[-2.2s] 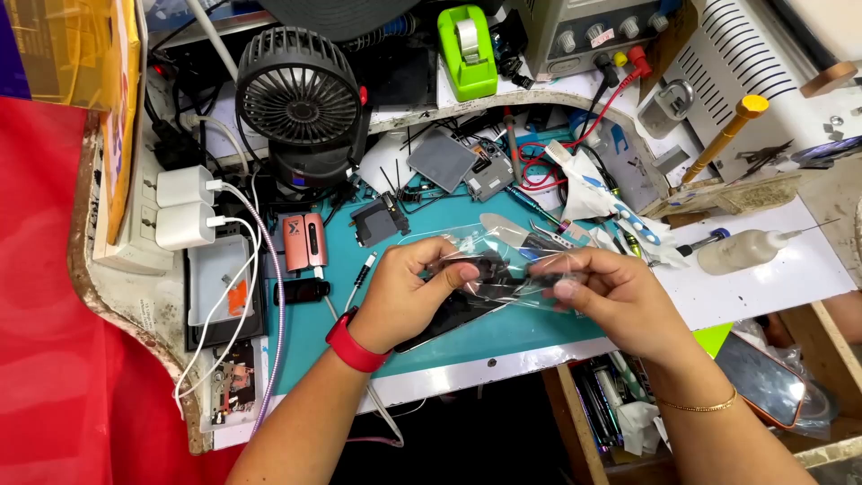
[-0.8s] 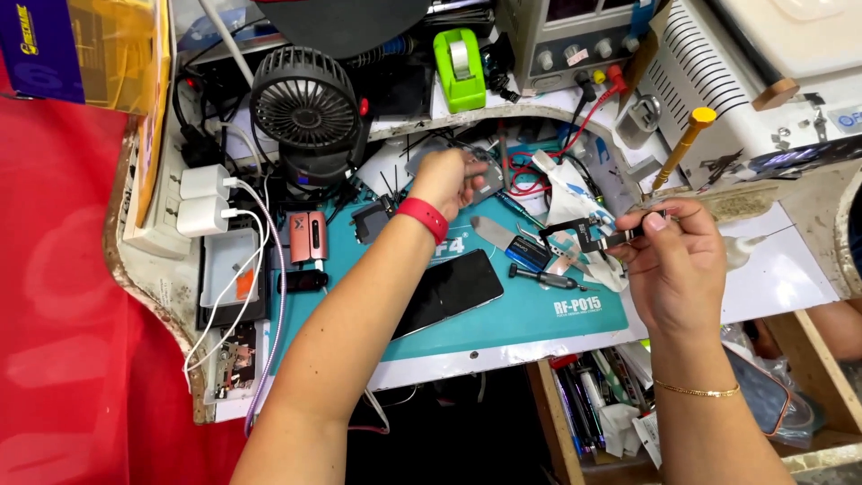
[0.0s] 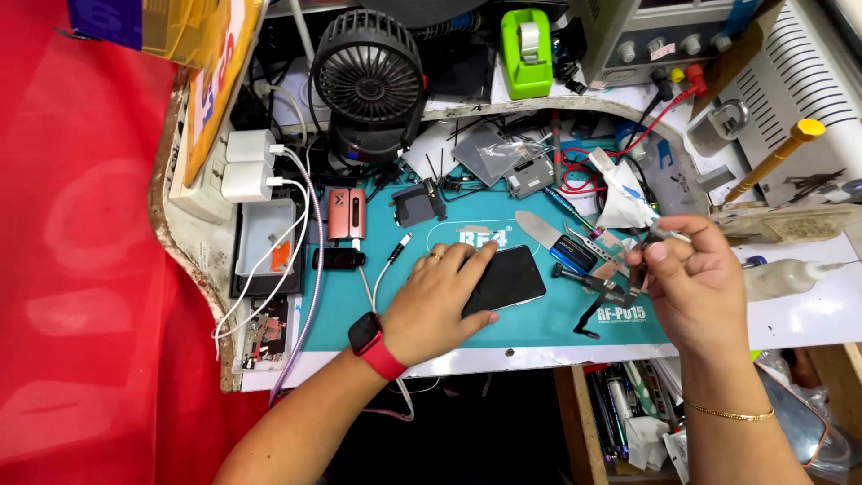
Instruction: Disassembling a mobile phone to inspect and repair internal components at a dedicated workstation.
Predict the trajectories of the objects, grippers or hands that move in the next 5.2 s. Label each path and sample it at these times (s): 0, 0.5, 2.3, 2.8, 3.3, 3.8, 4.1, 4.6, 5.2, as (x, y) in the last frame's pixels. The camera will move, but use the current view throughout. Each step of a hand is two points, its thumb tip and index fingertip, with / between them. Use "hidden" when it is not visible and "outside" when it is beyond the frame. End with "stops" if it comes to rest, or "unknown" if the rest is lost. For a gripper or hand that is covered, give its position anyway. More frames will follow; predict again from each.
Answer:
black flex ribbon cable: (616, 286) (656, 266) (481, 272) stops
foldable phone with black screen and open back: (488, 286) (485, 285) (475, 274) (471, 273) (469, 272) (480, 283) stops
silver phone chassis frame: hidden hidden hidden hidden hidden (605, 237) (598, 237) (578, 248) (604, 272)
left hand: (495, 317)/(495, 243) (498, 278)/(495, 259) (470, 260)/(478, 222) (462, 256)/(472, 223) (472, 233)/(474, 206) (576, 238)/(609, 228) (568, 242)/(580, 205) (561, 261)/(571, 234) (593, 276)/(582, 229)
right hand: (654, 248)/(662, 226) (675, 263)/(683, 246) outside unknown

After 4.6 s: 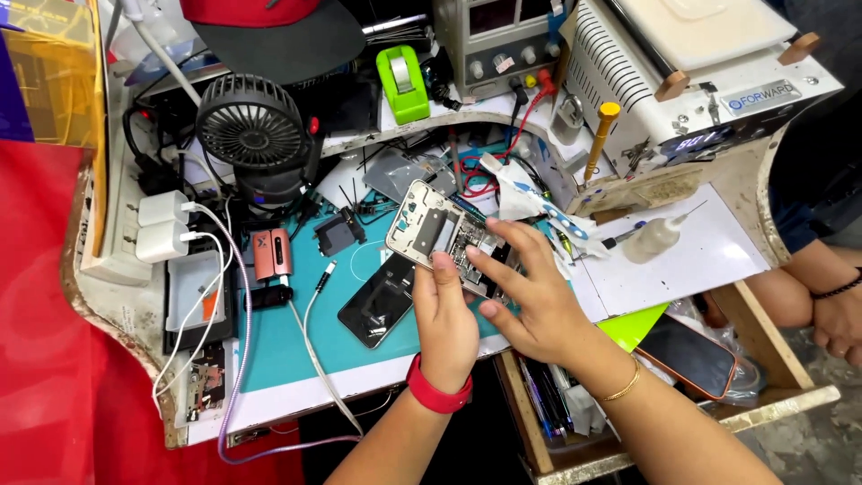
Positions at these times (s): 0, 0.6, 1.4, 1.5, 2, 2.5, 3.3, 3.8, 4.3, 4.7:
silver phone chassis frame: (451, 242) (488, 260) (499, 265) (499, 269) (461, 282) (445, 278) (408, 284) (385, 278) (406, 293) (398, 290)
left hand: (438, 257)/(450, 232) (473, 265)/(463, 226) (468, 274)/(493, 246) (457, 274)/(491, 242) (420, 286)/(446, 242) (413, 307)/(423, 249) (383, 310)/(383, 247) (346, 300)/(377, 242) (361, 310)/(397, 251) (353, 306)/(394, 252)
right hand: (483, 303)/(467, 249) (522, 272)/(503, 248) (508, 267)/(514, 272) (507, 268)/(511, 272) (484, 291)/(483, 276) (442, 316)/(438, 250) (503, 263)/(502, 206) (432, 433)/(425, 319) (434, 406)/(398, 293) (443, 378)/(425, 271)

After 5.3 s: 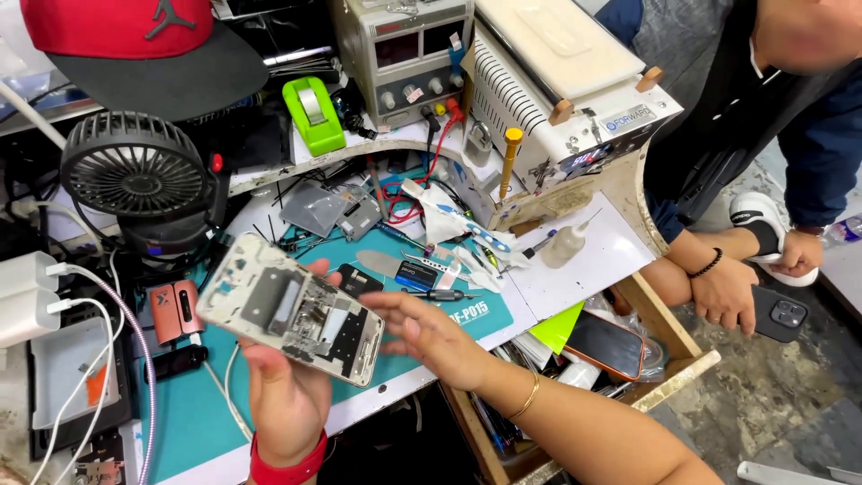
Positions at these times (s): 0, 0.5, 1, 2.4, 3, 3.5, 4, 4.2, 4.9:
silver phone chassis frame: (292, 310) (350, 287) (353, 292) (348, 292) (353, 290) (358, 285) (355, 283) (355, 283) (356, 294)
left hand: (257, 350)/(269, 267) (295, 274)/(322, 232) (283, 274)/(327, 269) (281, 268)/(329, 274) (291, 274)/(319, 254) (314, 281)/(332, 260) (312, 281)/(332, 265) (313, 283)/(334, 267) (316, 288)/(338, 295)
right hand: (405, 327)/(365, 297) (398, 303)/(379, 302) (410, 298)/(395, 300) (399, 301)/(386, 291) (400, 301)/(389, 291) (405, 296)/(392, 288) (404, 298)/(392, 288) (403, 298)/(391, 288) (408, 302)/(400, 292)

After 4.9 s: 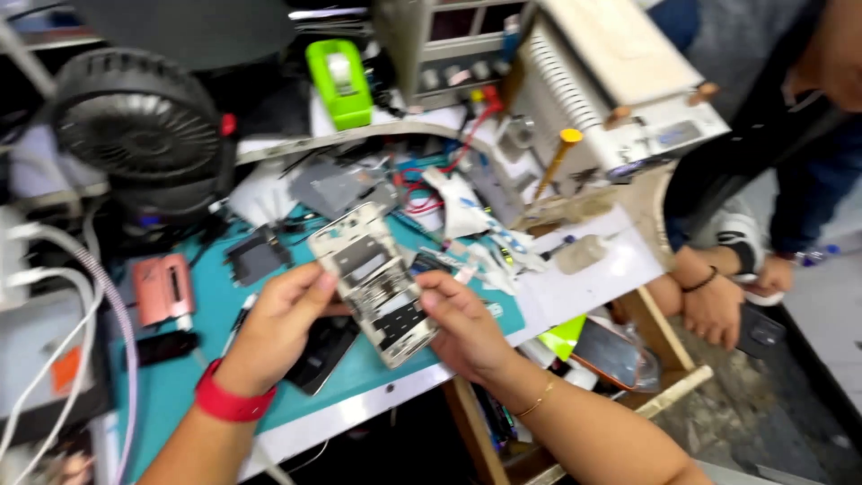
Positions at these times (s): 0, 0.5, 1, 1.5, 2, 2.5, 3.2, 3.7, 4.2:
silver phone chassis frame: (373, 284) (377, 286) (377, 286) (376, 286) (358, 269) (362, 275) stops
left hand: (334, 275)/(355, 284) (329, 276)/(358, 284) (329, 276)/(357, 286) (326, 272)/(358, 282) (306, 263)/(336, 269) (309, 266)/(340, 273) stops
right hand: (426, 297)/(417, 285) (426, 295)/(412, 284) (424, 297)/(411, 287) (425, 297)/(410, 286) (423, 299)/(399, 283) stops

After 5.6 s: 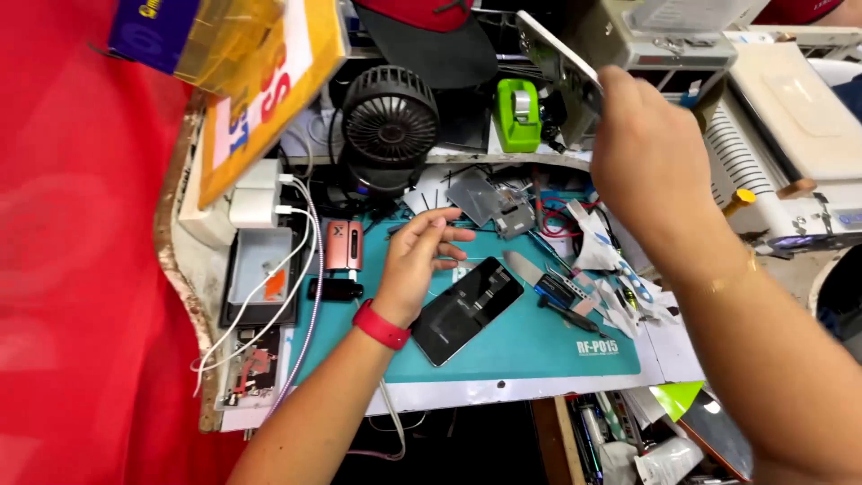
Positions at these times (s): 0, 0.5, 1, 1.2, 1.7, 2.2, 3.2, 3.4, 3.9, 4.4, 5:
black flex ribbon cable: (470, 306) (470, 306) (470, 306) (470, 306) (470, 306) (470, 306) (460, 307) (460, 309) (465, 308) (464, 310) (459, 330)
right hand: (624, 120)/(608, 91) (569, 38)/(554, 30) unknown

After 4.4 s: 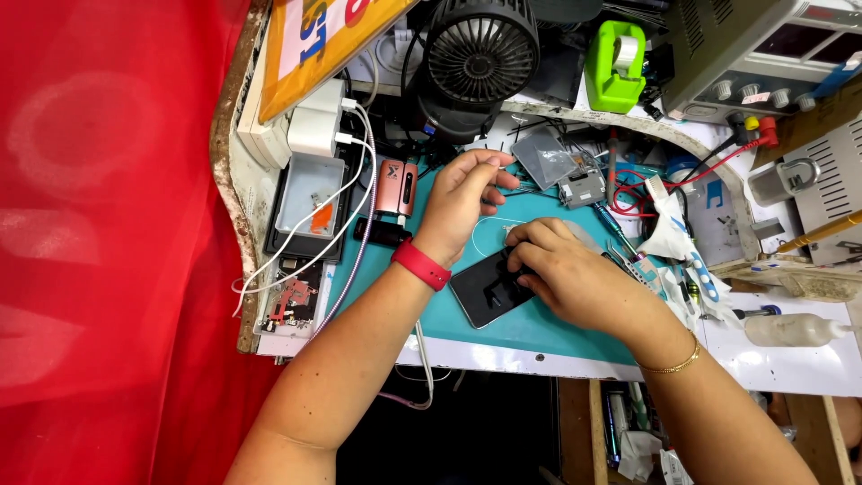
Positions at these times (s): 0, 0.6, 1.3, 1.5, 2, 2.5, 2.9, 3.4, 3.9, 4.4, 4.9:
black flex ribbon cable: (508, 273) (501, 293) hidden hidden hidden hidden hidden hidden hidden hidden hidden
foldable phone with black screen and open back: (506, 279) (506, 279) (506, 279) (522, 274) (528, 267) (532, 240) (536, 241) (530, 235) (534, 242) stops
black precision screwdriver: (622, 301) (622, 301) (622, 301) (622, 298) (624, 289) (661, 266) (679, 269) (714, 276) stops
left hand: (495, 162)/(512, 160) (495, 162)/(513, 160) (517, 185)/(525, 175) (553, 270)/(546, 208) (549, 290)/(553, 223) (549, 209)/(569, 188) (532, 199)/(584, 216) (527, 197)/(583, 208) (535, 213)/(563, 196) (533, 213)/(552, 192) (536, 214)/(553, 197)
right hand: (516, 283)/(518, 273) (511, 286)/(516, 283) (603, 163)/(589, 135) (615, 238)/(608, 214) (627, 295)/(619, 276) (668, 277)/(668, 254) (659, 276)/(658, 260) (586, 306)/(579, 286) (557, 309)/(560, 296) stops

